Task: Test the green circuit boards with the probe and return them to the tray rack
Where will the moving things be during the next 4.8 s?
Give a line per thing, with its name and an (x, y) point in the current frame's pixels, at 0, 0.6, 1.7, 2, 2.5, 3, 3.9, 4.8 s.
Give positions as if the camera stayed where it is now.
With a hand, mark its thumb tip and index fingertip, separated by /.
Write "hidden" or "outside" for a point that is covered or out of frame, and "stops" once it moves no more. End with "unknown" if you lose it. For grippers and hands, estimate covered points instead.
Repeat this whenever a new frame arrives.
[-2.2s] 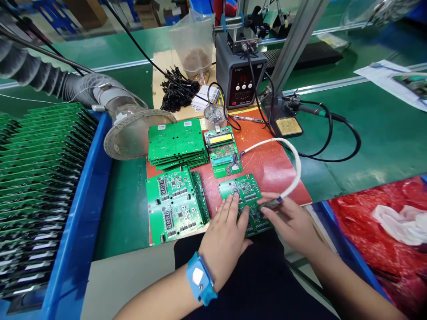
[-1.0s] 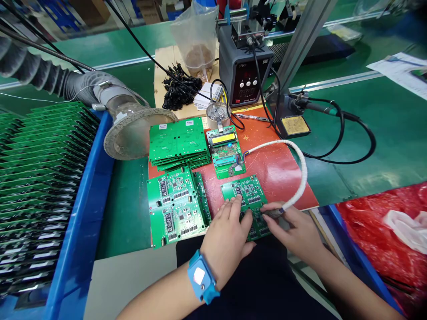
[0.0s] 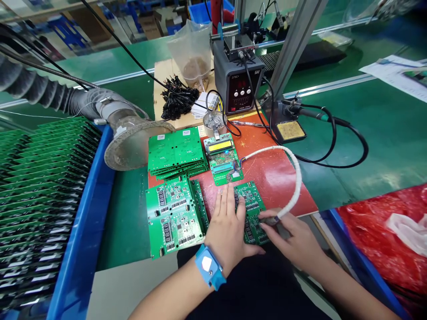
test probe with white cable: (272, 220) (272, 220) (264, 189) (259, 190) stops
left hand: (265, 252)/(243, 198) (263, 258)/(246, 194) (185, 251)/(179, 189) (182, 250)/(176, 191) (181, 251)/(173, 192) (210, 254)/(214, 245) (228, 222)/(236, 211) (249, 250)/(249, 245)
right hand: (266, 225)/(260, 217) (265, 225)/(261, 217) (254, 193)/(252, 182) (251, 195)/(248, 185) (248, 194)/(246, 188) stops

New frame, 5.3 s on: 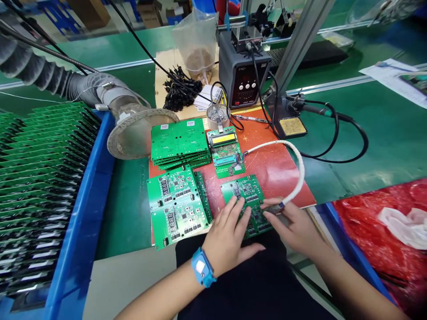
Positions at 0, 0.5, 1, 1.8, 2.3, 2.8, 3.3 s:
left hand: (263, 247)/(251, 209) (259, 235)/(250, 201) (261, 236)/(246, 194) (266, 242)/(247, 185) (267, 242)/(250, 185) (265, 245)/(251, 186) (264, 240)/(253, 184)

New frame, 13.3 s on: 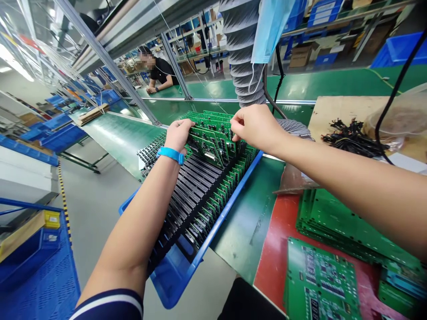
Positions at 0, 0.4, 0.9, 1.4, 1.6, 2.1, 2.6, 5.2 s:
stack of green circuit boards: (322, 284) (322, 284) (322, 284) (322, 284) (322, 284) (322, 284) (322, 284) (182, 153)
green circuit board: hidden hidden (212, 130) (239, 75) (242, 84) (234, 102) (226, 98) hidden
left hand: (193, 124)/(191, 125) (193, 124)/(190, 124) (188, 113)/(189, 123) (181, 121)/(183, 121) (182, 119)/(182, 121) (180, 119)/(182, 120) (180, 117)/(186, 120) (138, 114)/(150, 120)
right hand: (236, 125)/(234, 136) (226, 124)/(230, 130) (215, 131)/(216, 142) (272, 72)/(266, 89) (275, 82)/(267, 98) (264, 99)/(257, 111) (257, 103)/(252, 116) (174, 169)/(173, 135)

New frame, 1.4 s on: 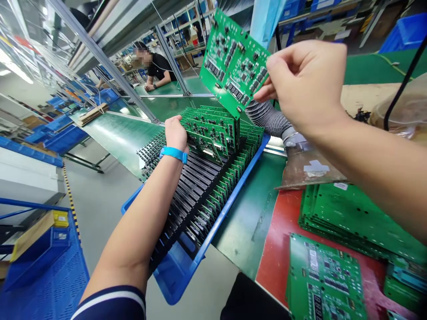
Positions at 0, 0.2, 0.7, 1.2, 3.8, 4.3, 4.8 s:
stack of green circuit boards: (326, 281) (326, 281) (326, 281) (326, 281) (175, 155) (187, 160) (189, 159)
green circuit board: (234, 64) (239, 74) (231, 94) (221, 90) hidden hidden hidden
left hand: (178, 117)/(180, 118) (178, 116)/(179, 117) (177, 116)/(178, 117) (176, 114)/(182, 117) (127, 111)/(143, 118) (169, 133)/(167, 136) (169, 133)/(166, 135)
right hand: (270, 59)/(264, 79) (274, 71)/(266, 88) (263, 90)/(255, 103) (254, 95)/(249, 109) (170, 168)/(168, 132) (186, 147)/(198, 157) (202, 133)/(205, 144)

